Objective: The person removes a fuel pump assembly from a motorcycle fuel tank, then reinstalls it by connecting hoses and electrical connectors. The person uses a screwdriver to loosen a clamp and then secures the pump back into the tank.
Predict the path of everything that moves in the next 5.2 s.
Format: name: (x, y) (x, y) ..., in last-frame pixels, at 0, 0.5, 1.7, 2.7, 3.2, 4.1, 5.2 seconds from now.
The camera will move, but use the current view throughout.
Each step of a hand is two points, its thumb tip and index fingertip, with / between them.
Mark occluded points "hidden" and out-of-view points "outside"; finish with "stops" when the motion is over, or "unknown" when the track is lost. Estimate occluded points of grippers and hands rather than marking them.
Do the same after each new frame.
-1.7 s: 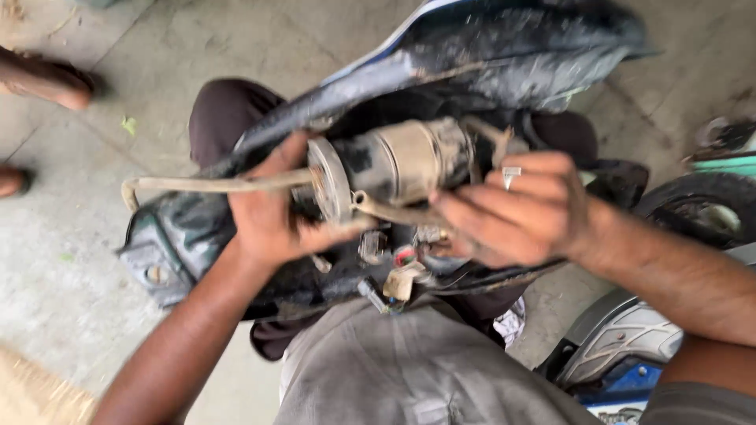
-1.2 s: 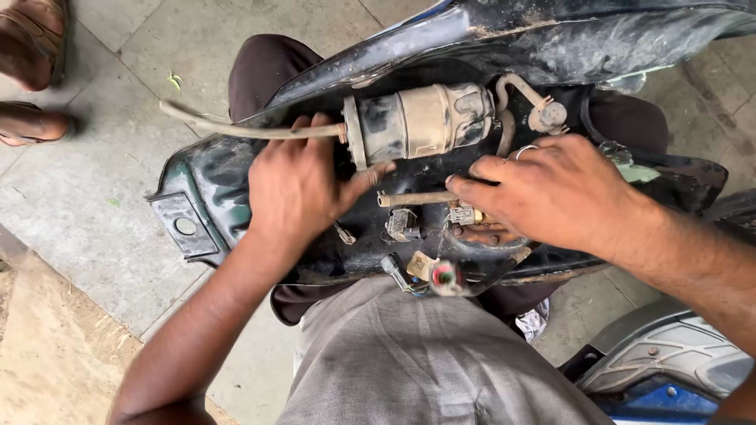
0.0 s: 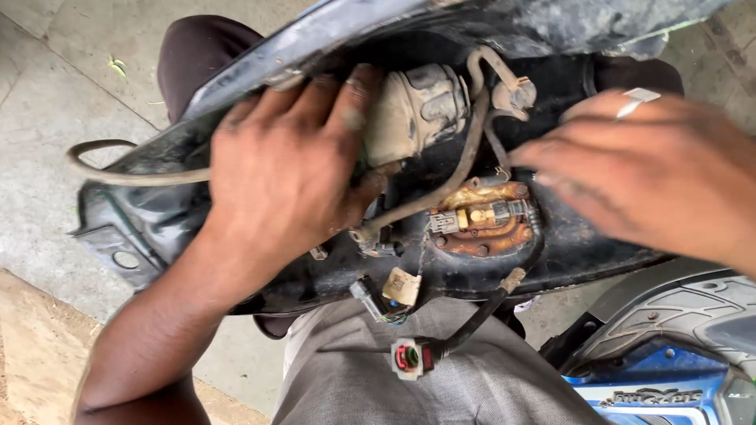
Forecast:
black and blue motorcycle fuel tank: (425, 165) (436, 166) (419, 155) (362, 180) (347, 186) (375, 177) (314, 203)
dusty cylindrical canister with hoses: (396, 118) (368, 140) (364, 136) (410, 98) (413, 86) (385, 109) (385, 109)
short gray rubber hose: (497, 148) (497, 148) (476, 148) (357, 185) (341, 198) (340, 203) (331, 210)
left hand: (374, 185)/(362, 63) (376, 176)/(354, 73) (372, 171)/(330, 93) (311, 158)/(310, 101) (309, 162)/(290, 107) (246, 234)/(231, 200) (181, 245)/(151, 207)
right hand: (546, 191)/(520, 158) (549, 165)/(550, 122) (498, 124)/(517, 113) (446, 184)/(436, 157) (424, 196)/(412, 156) (419, 189)/(410, 163) (415, 190)/(411, 162)

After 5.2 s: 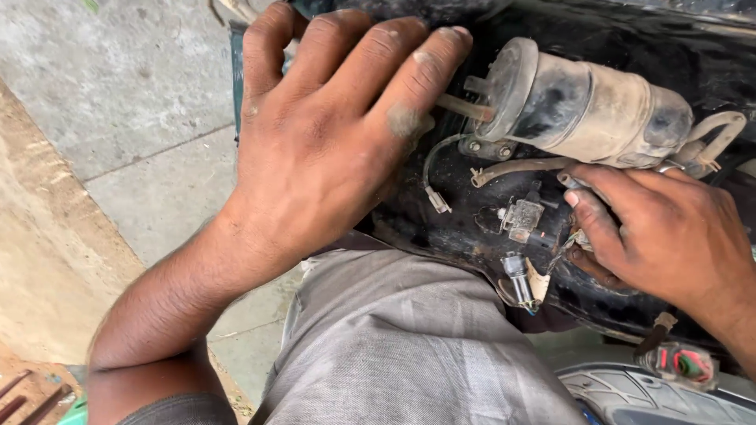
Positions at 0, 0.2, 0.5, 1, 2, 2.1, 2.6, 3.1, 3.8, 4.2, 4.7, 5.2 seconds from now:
black and blue motorcycle fuel tank: (520, 159) (510, 162) (513, 155) (554, 158) (593, 158) (577, 158) (556, 161) (551, 158) (550, 155) (565, 155) (559, 150) (543, 128)
dusty cylindrical canister with hoses: (588, 109) (588, 109) (588, 109) (596, 109) (613, 85) (617, 93) (644, 129) (638, 94) stops
brown rubber hose with clamp: (520, 166) (520, 166) (520, 166) (520, 166) (520, 166) (520, 166) hidden hidden (534, 168) (531, 187) (523, 199) (515, 211)
short gray rubber hose: (572, 182) (567, 186) (571, 185) (662, 203) (679, 173) (631, 185) (574, 201) (610, 217) (612, 195) (623, 212) (588, 183) hidden
left hand: (390, 111)/(435, 44) (383, 124)/(418, 71) (394, 125)/(435, 73) (435, 106)/(439, 83) (466, 102)/(490, 36) (488, 118)/(544, 40) (588, 154)/(650, 102) (565, 164)/(586, 148) (476, 188)/(488, 164) (503, 187)/(520, 169) (534, 184)/(581, 158) (504, 199)/(522, 172)
right hand: (573, 203)/(580, 174) (568, 208)/(578, 178) (571, 208)/(580, 179) (697, 215)/(696, 187) (706, 183)/(694, 161) (630, 198)/(631, 169) (585, 227)/(579, 194) (587, 214)/(591, 182) (582, 185)/(598, 156) (604, 181)/(611, 147) (573, 199)/(573, 153) (591, 216)/(552, 173)

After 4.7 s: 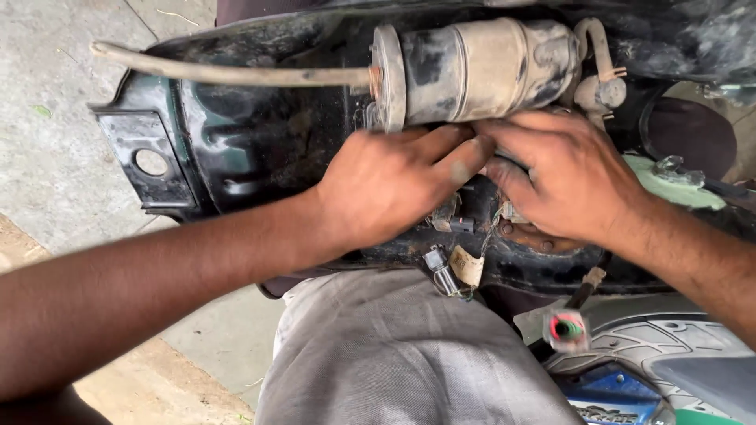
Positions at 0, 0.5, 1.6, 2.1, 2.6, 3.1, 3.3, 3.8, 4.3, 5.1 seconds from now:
black and blue motorcycle fuel tank: (461, 136) (451, 116) (424, 121) (428, 126) (430, 121) (422, 123) (419, 123) (414, 124) stops
brown rubber hose with clamp: (470, 179) (469, 189) (475, 190) (479, 191) (478, 190) (466, 170) (478, 173) (478, 169) (464, 159) (460, 160)
left hand: (442, 175)/(473, 140) (423, 194)/(434, 163) (430, 229)/(424, 178) (431, 233)/(424, 174) (427, 232)/(427, 174) (435, 230)/(431, 169) (434, 230)/(430, 172) (446, 230)/(414, 178) (454, 221)/(437, 155) (450, 202)/(441, 139)
right hand: (493, 177)/(480, 134) (519, 188)/(473, 155) (489, 136)/(452, 114) (493, 150)/(461, 132) (487, 141)/(457, 127) (509, 151)/(450, 135) (492, 132)/(452, 120) (470, 131)/(469, 132) (466, 130)/(460, 129) (491, 151)/(448, 137)

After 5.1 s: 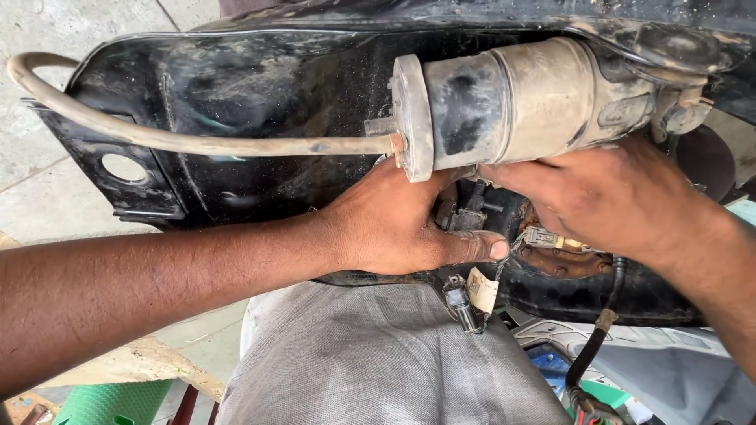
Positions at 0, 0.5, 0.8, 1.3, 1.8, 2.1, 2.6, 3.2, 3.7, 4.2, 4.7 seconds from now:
black and blue motorcycle fuel tank: (449, 148) (454, 144) (456, 144) (458, 140) (450, 140) (456, 139) (466, 135) (485, 121) (512, 127) (532, 125) (550, 125)
brown rubber hose with clamp: (475, 174) (480, 173) (482, 170) (483, 178) (483, 177) (489, 181) (498, 188) (504, 186) (507, 166) (501, 164) (513, 186)
left hand: (499, 257)/(480, 168) (502, 259)/(465, 190) (500, 260)/(461, 185) (489, 264)/(447, 213) (497, 254)/(444, 197) (496, 258)/(459, 202) (480, 226)/(454, 198) (485, 214)/(482, 170) (497, 196)/(463, 182) (493, 197)/(490, 166) (507, 211)/(518, 180)
right hand: (529, 187)/(489, 167) (535, 180)/(491, 166) (536, 180)/(489, 168) (524, 178)/(497, 159) (532, 180)/(486, 163) (535, 184)/(478, 153) (541, 189)/(496, 166) (536, 195)/(512, 177) (531, 196)/(522, 156) (519, 188)/(519, 154) (534, 202)/(538, 174)

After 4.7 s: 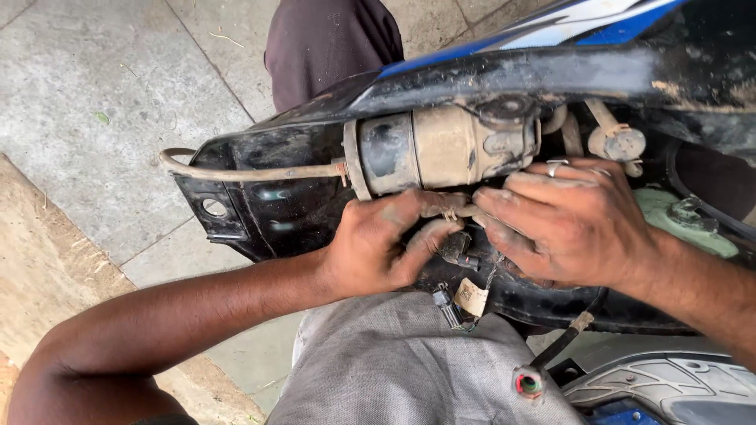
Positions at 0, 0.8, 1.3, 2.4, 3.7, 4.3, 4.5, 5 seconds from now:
black and blue motorcycle fuel tank: (478, 159) (476, 175) (462, 198) (471, 187) (452, 178) (441, 181) stops
brown rubber hose with clamp: (458, 211) (470, 205) (463, 224) (486, 226) (489, 211) (467, 217) (460, 217) (464, 223)
left hand: (448, 231)/(450, 205) (465, 243)/(459, 179) (455, 239)/(459, 210) (467, 250)/(471, 207) (442, 264)/(431, 220) (438, 289)/(441, 220) (435, 287)/(435, 221) (435, 289)/(435, 233)
right hand: (489, 224)/(488, 200) (485, 220)/(487, 190) (492, 225)/(489, 183) (491, 248)/(527, 235) (535, 246)/(495, 203) (510, 201)/(470, 189) (494, 190)/(466, 181) (515, 224)/(458, 207)

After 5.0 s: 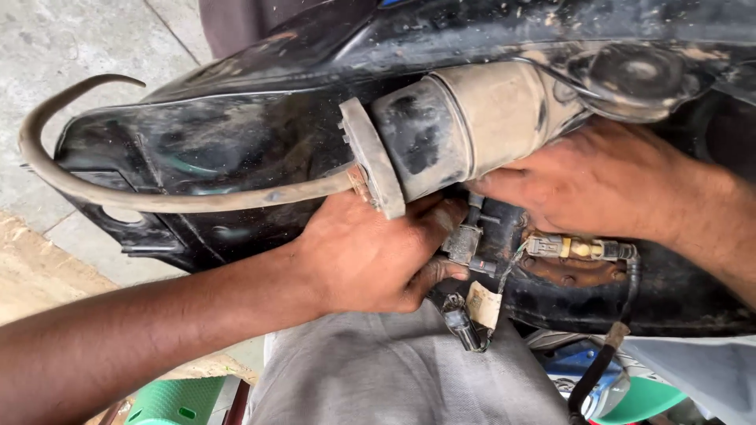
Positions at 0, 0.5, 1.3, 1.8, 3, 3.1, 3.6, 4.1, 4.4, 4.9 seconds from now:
black and blue motorcycle fuel tank: (455, 148) (460, 152) (455, 160) (461, 159) (449, 182) (453, 181) (453, 173) (451, 177) (448, 181) (440, 174)
brown rubber hose with clamp: (476, 196) (475, 198) (487, 189) (488, 195) (486, 215) (489, 215) (486, 210) (485, 214) (479, 218) (482, 205)
left hand: (454, 285)/(454, 214) (448, 286)/(451, 214) (482, 293)/(474, 176) (484, 296)/(477, 173) (489, 318)/(466, 211) (487, 318)/(464, 211) (483, 309)/(452, 214) (478, 311)/(465, 196) (478, 312)/(459, 208) (479, 310)/(453, 211)
right hand: (538, 200)/(472, 176) (532, 203)/(472, 183) (549, 196)/(525, 175) (550, 186)/(538, 192) (528, 215)/(502, 202) (530, 213)/(504, 201) (524, 218)/(505, 200) (525, 217)/(500, 203) (523, 220)/(494, 206) (531, 201)/(518, 198)

